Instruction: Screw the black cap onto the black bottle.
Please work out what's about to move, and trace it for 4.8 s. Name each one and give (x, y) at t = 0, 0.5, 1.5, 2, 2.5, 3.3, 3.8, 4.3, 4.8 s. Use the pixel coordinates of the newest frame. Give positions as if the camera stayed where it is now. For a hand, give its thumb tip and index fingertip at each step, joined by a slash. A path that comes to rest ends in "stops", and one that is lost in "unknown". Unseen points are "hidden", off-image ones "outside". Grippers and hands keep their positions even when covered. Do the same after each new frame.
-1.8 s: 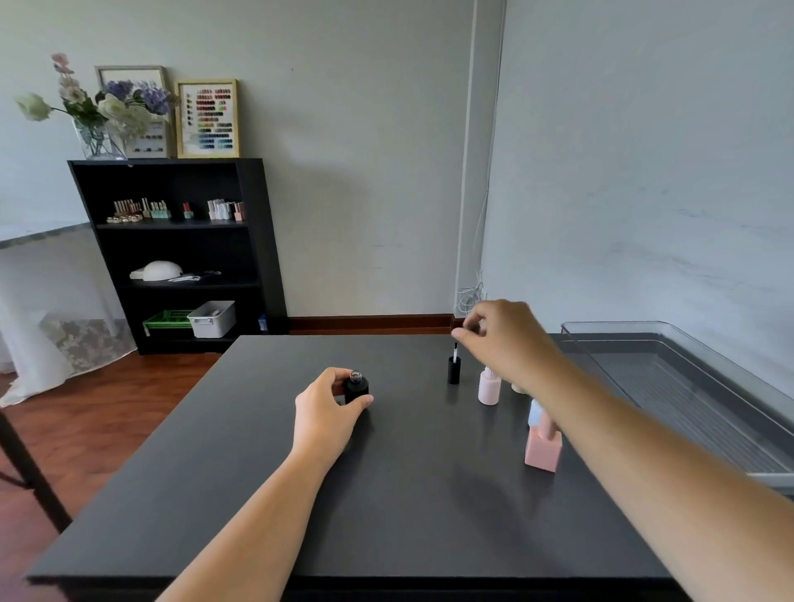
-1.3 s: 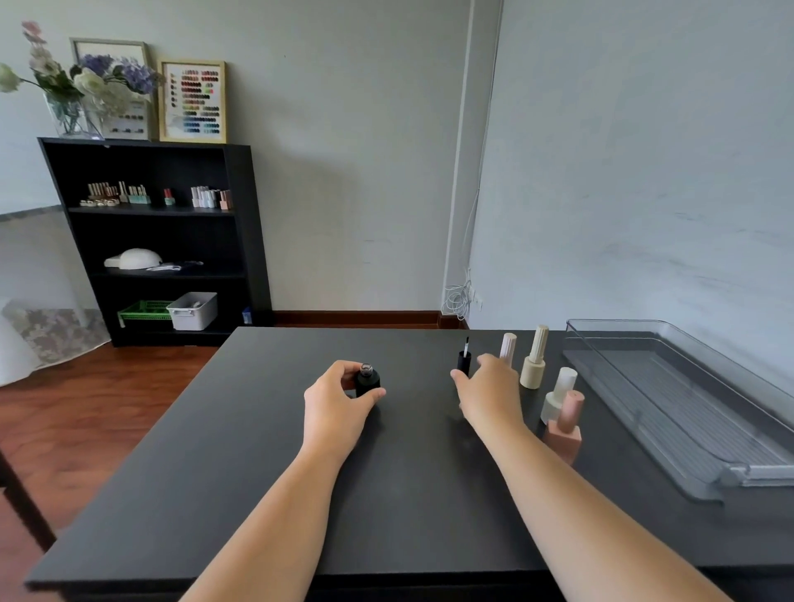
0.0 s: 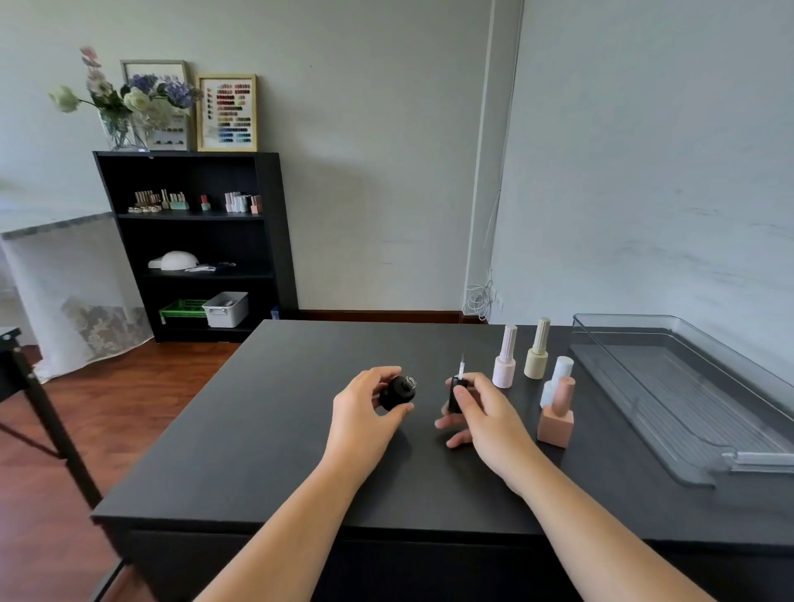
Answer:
black nail polish bottle: (396, 392) (392, 402) (402, 411) (404, 413) (406, 414) (407, 415) (409, 416) (413, 417) (568, 383)
black brush cap: (458, 395) (462, 397) (442, 410) (441, 415) (444, 412) (444, 416) (446, 414) (449, 415) (611, 362)
left hand: (410, 406)/(404, 372) (405, 417)/(404, 390) (417, 425)/(421, 400) (418, 427)/(421, 398) (420, 428)/(423, 399) (421, 430)/(424, 399) (425, 432)/(425, 398) (429, 436)/(428, 401) (518, 401)/(510, 362)
right hand: (454, 387)/(442, 388) (463, 391)/(460, 392) (441, 409)/(437, 400) (442, 405)/(443, 418) (440, 409)/(440, 401) (440, 412)/(438, 409) (444, 411)/(440, 406) (446, 407)/(443, 406) (595, 341)/(595, 353)

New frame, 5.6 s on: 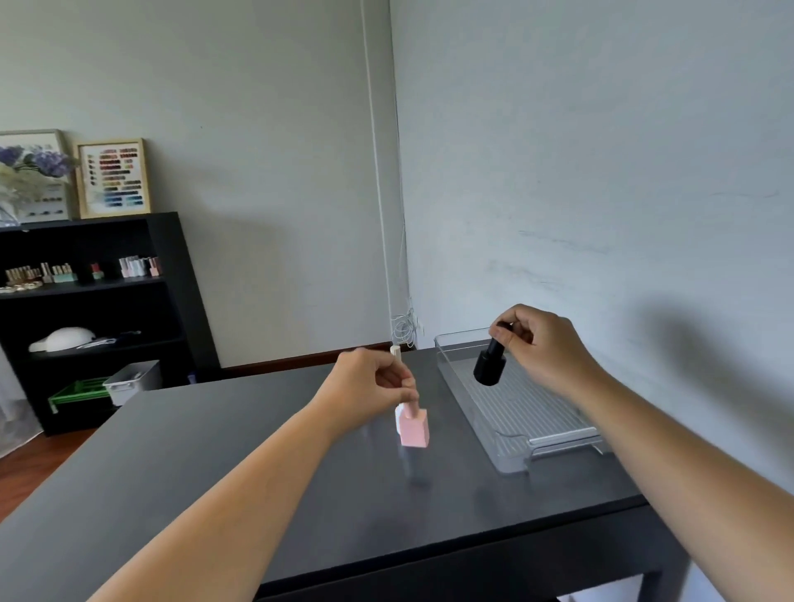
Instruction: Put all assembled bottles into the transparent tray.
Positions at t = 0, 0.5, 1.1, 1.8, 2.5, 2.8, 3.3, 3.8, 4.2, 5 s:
black nail polish bottle: (489, 367) (513, 337) (515, 345) stops
black brush cap: (500, 341) (517, 316) (517, 329) stops
square coral pink nail polish bottle: (413, 425) (483, 338) (496, 341) stops
pale pink nail polish bottle: (364, 393) (364, 393) (364, 393) (364, 393) (365, 395) (368, 364) (448, 321) (464, 346) stops
cream nail polish bottle: (396, 354) (396, 354) (396, 354) (396, 354) (397, 381) (403, 358) (475, 332) (482, 345) stops
left hand: (411, 397)/(411, 390) (488, 317)/(484, 314) (498, 322)/(491, 321) (408, 306)/(402, 302) (367, 367)/(362, 368) (369, 334)/(365, 334) (448, 292)/(443, 295) (466, 320)/(463, 320) (471, 321)/(469, 320) (446, 322)/(441, 319)
right hand: (492, 330)/(493, 335) (512, 310)/(510, 313) (511, 323)/(510, 324) (449, 308)/(448, 307) (389, 352)/(391, 349) (401, 329)/(402, 327) (471, 307)/(472, 306) (482, 319)/(481, 318) (489, 314)/(487, 306) (498, 325)/(494, 319)

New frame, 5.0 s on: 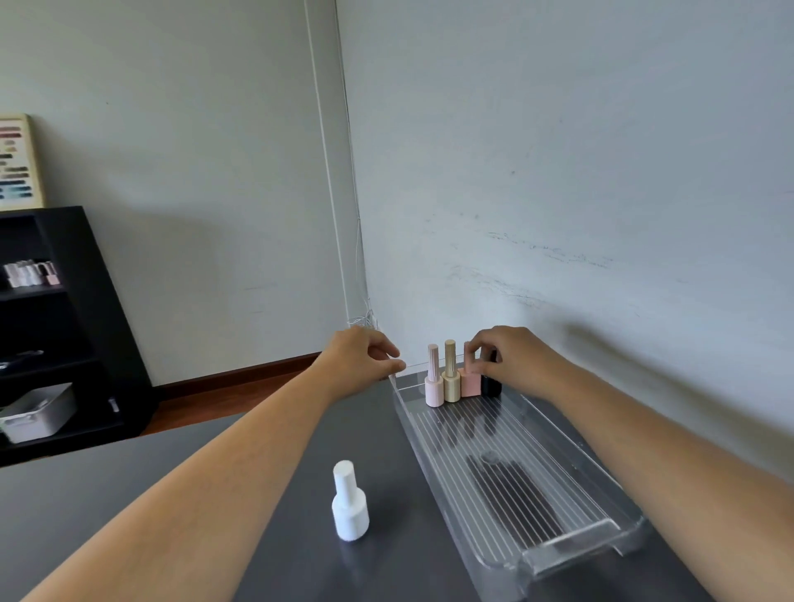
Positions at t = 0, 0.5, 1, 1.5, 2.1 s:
white nail polish bottle: (350, 509) (352, 512) (398, 399) (418, 394) (415, 392)
left hand: (404, 364)/(398, 358) (363, 500)/(369, 484) (394, 377)/(402, 368) (424, 376)/(423, 367) (418, 376)/(413, 360)
right hand: (471, 363)/(465, 354) (466, 477)/(464, 427) (462, 477)/(464, 423) stops

